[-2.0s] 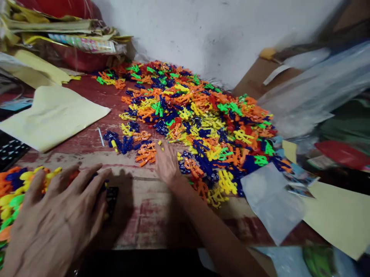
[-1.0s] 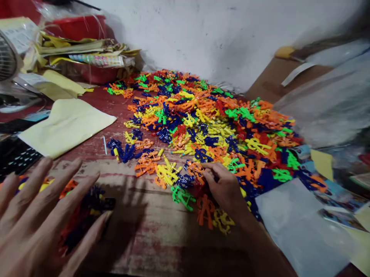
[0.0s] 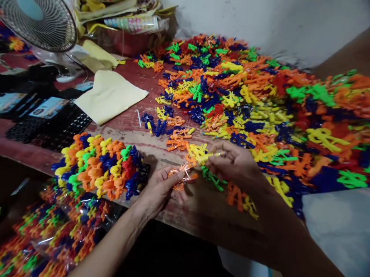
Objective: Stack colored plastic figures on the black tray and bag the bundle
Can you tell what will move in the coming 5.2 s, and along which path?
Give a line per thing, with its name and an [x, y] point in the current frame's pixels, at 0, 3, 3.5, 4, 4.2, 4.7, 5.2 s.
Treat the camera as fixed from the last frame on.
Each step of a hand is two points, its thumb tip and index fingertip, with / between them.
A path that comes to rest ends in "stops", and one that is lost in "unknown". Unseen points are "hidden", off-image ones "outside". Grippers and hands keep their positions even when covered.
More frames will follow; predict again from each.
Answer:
orange plastic figure: [181, 175] hidden outside outside [170, 275] [160, 217] [171, 162]
dark blue plastic figure: hidden [154, 147] [145, 171] [143, 170] stops
right hand: [205, 153]/[206, 153] [158, 164]/[159, 161] [151, 176]/[145, 173] [150, 176]/[143, 176] [149, 176]/[143, 177] [192, 205]/[178, 197] [169, 172]/[162, 167]

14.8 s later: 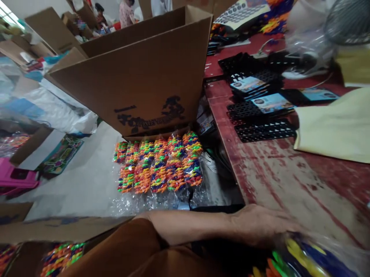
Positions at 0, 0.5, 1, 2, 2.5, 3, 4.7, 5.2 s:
stack of colored figures on black tray: [301, 260] outside outside outside hidden hidden [353, 226] [334, 213]
clear plastic bag: [324, 254] outside outside outside hidden hidden [354, 238] [339, 230]
left hand: [292, 242]/[305, 233] [302, 241]/[309, 238] [274, 254]/[282, 266] outside unknown

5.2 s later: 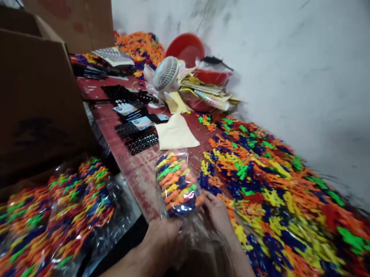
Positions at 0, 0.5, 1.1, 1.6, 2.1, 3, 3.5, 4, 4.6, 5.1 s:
stack of colored figures on black tray: [178, 183] [187, 163] stops
clear plastic bag: [180, 192] [171, 170] stops
yellow-backed sheet of black stickers: [176, 133] [176, 133] [176, 133] [176, 133] [183, 135] [214, 134] [187, 135] [185, 125] [213, 130] [212, 147]
right hand: [197, 194]/[195, 193] [188, 149]/[185, 151] [181, 151]/[177, 146] [185, 148]/[180, 145] [189, 140]/[186, 133] [206, 144]/[202, 136] [200, 143]/[197, 150] [201, 146]/[199, 140] [237, 112]/[234, 115] unknown

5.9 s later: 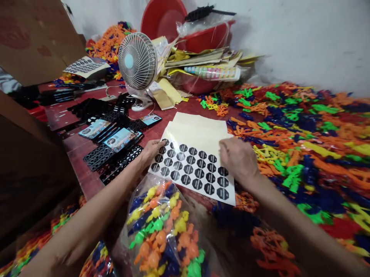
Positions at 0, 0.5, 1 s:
right hand: [220, 146]/[217, 145] [194, 178]/[186, 162] [195, 178]/[184, 165]

